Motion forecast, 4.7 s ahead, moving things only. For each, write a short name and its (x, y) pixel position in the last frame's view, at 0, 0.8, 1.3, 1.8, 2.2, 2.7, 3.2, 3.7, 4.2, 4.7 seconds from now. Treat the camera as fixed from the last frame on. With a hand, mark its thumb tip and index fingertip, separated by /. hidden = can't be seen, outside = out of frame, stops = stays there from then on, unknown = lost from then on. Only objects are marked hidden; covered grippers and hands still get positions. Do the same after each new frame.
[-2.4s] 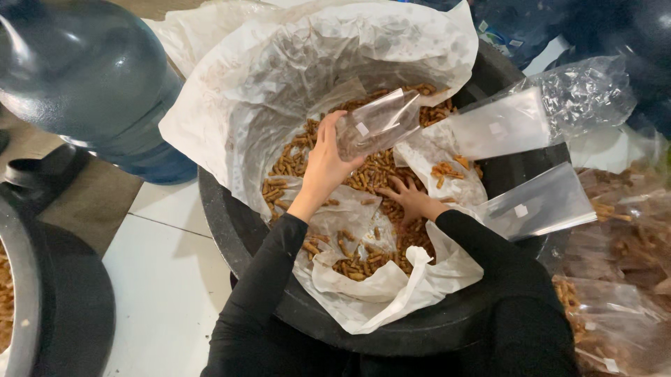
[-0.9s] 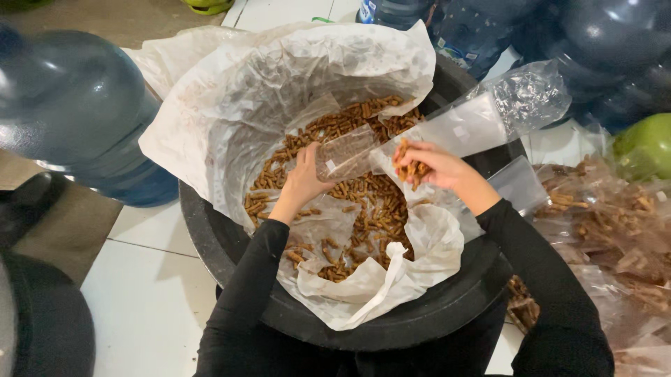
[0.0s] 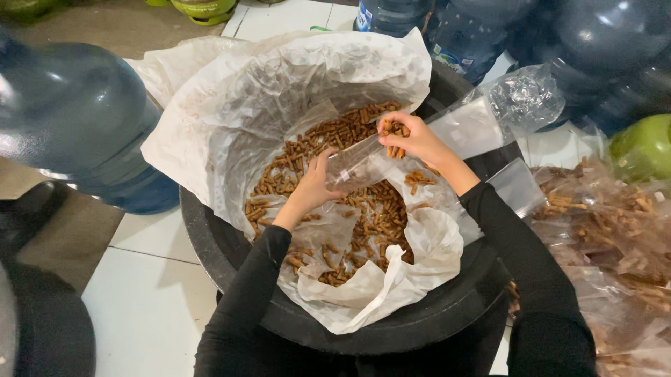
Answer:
clear plastic bag: (356, 164) (367, 162) (372, 159) (375, 156) (375, 156) (365, 157) (368, 167) (361, 165) (369, 176) (371, 169)
handful of brown snack sticks: (395, 136) (398, 125) (403, 130) (404, 121) (406, 125) (399, 136) (399, 154) (401, 158) (390, 167) (411, 154)
left hand: (345, 195)/(334, 150) (356, 196)/(347, 161) (360, 192)/(344, 156) (364, 192)/(348, 154) (363, 186)/(345, 161) (362, 186)/(338, 143) (360, 186)/(340, 147) (357, 184)/(337, 154) (358, 197)/(351, 162) (357, 194)/(348, 159)
right hand: (382, 141)/(384, 135) (387, 117)/(393, 112) (388, 133)/(394, 125) (390, 119)/(392, 111) (392, 129)/(393, 122) (388, 130)/(387, 127) (392, 167)/(378, 160) (387, 150)/(387, 150) (387, 177)/(371, 170) (410, 150)/(396, 147)

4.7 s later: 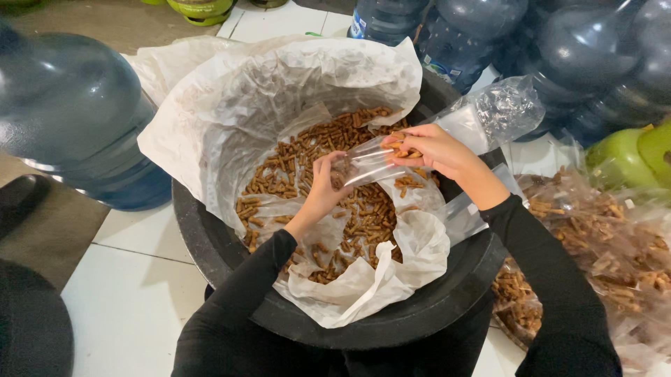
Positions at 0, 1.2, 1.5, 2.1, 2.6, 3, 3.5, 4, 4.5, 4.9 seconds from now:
clear plastic bag: (365, 164) (361, 179) (356, 174) (340, 134) (334, 125) (338, 122) (336, 125) (342, 140) (346, 146) (344, 147)
handful of brown snack sticks: (403, 151) (352, 189) (346, 181) (327, 159) (324, 143) (328, 140) (325, 144) (328, 160) (334, 168) (335, 168)
handful of brown snack sticks: hidden hidden hidden hidden hidden hidden hidden (373, 181) (375, 109) (370, 121)
left hand: (351, 189)/(343, 155) (354, 207)/(349, 156) (352, 197)/(344, 147) (338, 167)/(319, 134) (330, 155)/(310, 117) (330, 153)/(314, 115) (331, 156)/(313, 119) (337, 170)/(321, 135) (346, 178)/(331, 144) (348, 175)/(332, 146)
right hand: (402, 146)/(389, 144) (367, 189)/(351, 160) (357, 183)/(348, 154) (387, 106)/(387, 111) (330, 192)/(324, 171) (326, 203)/(320, 192) (325, 204)/(305, 190) (368, 191)/(360, 182) (366, 119)/(367, 102) (358, 133)/(360, 118)

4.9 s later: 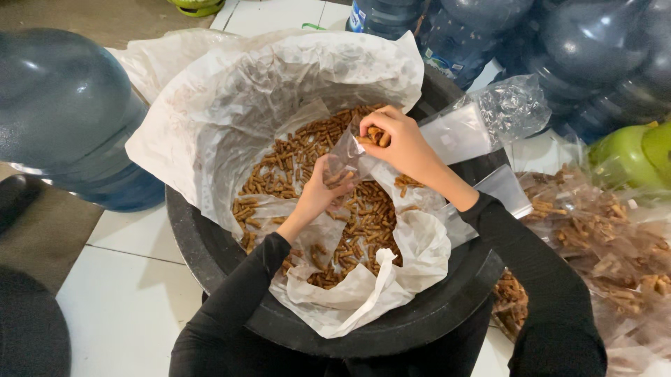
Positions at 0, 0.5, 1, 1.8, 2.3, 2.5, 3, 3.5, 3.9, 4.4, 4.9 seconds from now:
clear plastic bag: (348, 159) (352, 174) (312, 126) (311, 117) (313, 117) (314, 119) (332, 137) (339, 151) (338, 151) (340, 147) (337, 140)
handful of brown snack sticks: (375, 136) (363, 162) hidden hidden hidden hidden hidden hidden hidden hidden hidden
handful of brown snack sticks: hidden hidden hidden hidden hidden hidden (351, 195) (372, 115) (366, 122) (360, 117) (342, 140)
left hand: (352, 185)/(336, 155) (356, 202)/(343, 159) (326, 161)/(300, 129) (324, 151)/(299, 120) (323, 151)/(295, 117) (323, 152)/(296, 119) (331, 172)/(308, 135) (338, 183)/(318, 144) (332, 182)/(315, 144) (330, 184)/(316, 148) (328, 167)/(299, 144)
right hand: (363, 147)/(366, 133) (357, 176)/(355, 158) (358, 148)/(358, 145) (305, 158)/(305, 152) (294, 169)/(292, 157) (291, 181)/(290, 175) (339, 198)/(337, 197) (365, 130)/(362, 123) (362, 138)/(366, 130) (345, 137)/(359, 128) (353, 131)/(358, 119)

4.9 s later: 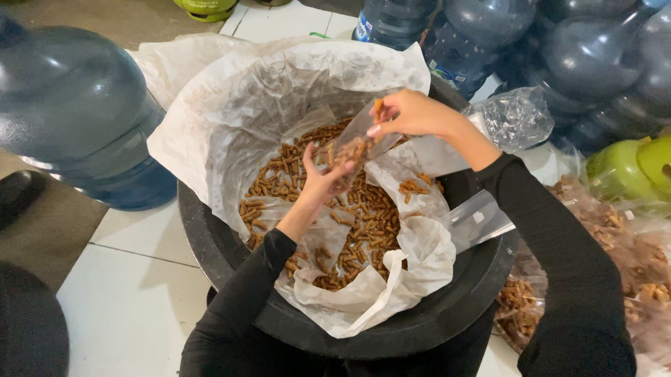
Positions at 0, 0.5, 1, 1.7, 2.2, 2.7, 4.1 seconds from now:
clear plastic bag: (353, 145) (364, 139) (360, 147) (366, 154) (366, 154) (376, 167) (371, 151)
left hand: (343, 170)/(314, 148) (337, 165)/(343, 145) (351, 174)/(348, 151) (366, 179)/(361, 177) (351, 171)/(351, 169) (359, 173)/(363, 167) (356, 172)/(355, 158)
right hand: (372, 135)/(375, 125) (410, 138)/(390, 122) (407, 149)/(381, 119) (407, 136)/(387, 124) (400, 165)/(388, 151) (420, 175)/(414, 172) (446, 136)/(439, 125)

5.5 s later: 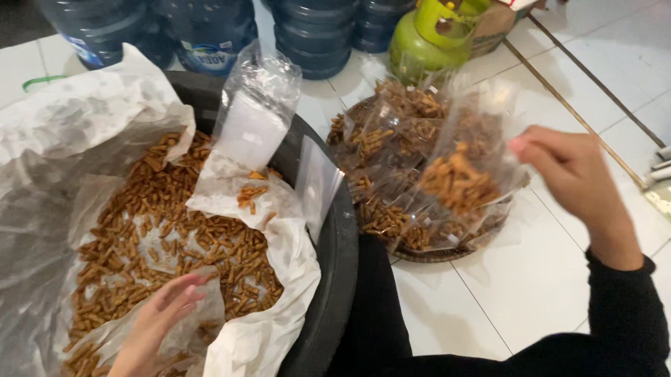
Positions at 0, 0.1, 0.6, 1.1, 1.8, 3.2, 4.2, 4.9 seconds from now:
clear plastic bag: (468, 157) (531, 143) (584, 178) (531, 201) (534, 159) hidden hidden hidden
clear plastic bag: (318, 186) (318, 186) (318, 186) (318, 186) (318, 186) (318, 186) (325, 180) (186, 296)
left hand: (188, 290)/(197, 277) (177, 288)/(186, 276) (176, 293)/(186, 284) (176, 295)/(185, 287) (181, 293)/(190, 285) (300, 188)/(295, 175) (319, 145)/(329, 135) (128, 306)/(146, 283)
right hand: (514, 145)/(513, 156) (596, 128)/(594, 157) (626, 163)/(619, 175) (552, 191)/(544, 201) (613, 145)/(599, 159) (297, 280)/(307, 275) (308, 263)/(315, 261) (174, 278)/(177, 268)

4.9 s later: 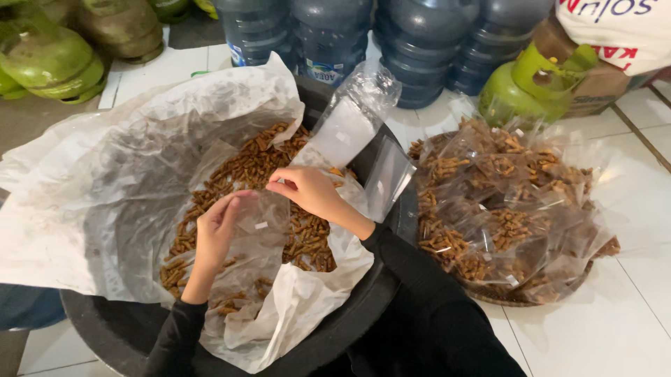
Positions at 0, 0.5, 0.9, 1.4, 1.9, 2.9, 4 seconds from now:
clear plastic bag: (259, 228) (269, 236) (269, 230) (272, 235) (272, 234) (261, 229) (290, 222)
left hand: (236, 199)/(249, 191) (253, 214)/(257, 209) (243, 207)/(252, 199) (246, 207)/(251, 204) (245, 206)/(252, 203) (256, 213)/(255, 201) (273, 239)/(276, 192)
right hand: (269, 189)/(272, 184) (262, 202)/(265, 199) (269, 188)/(277, 186) (269, 191)/(277, 192) (267, 193)/(274, 191) (277, 218)/(263, 213) (266, 235)/(247, 195)

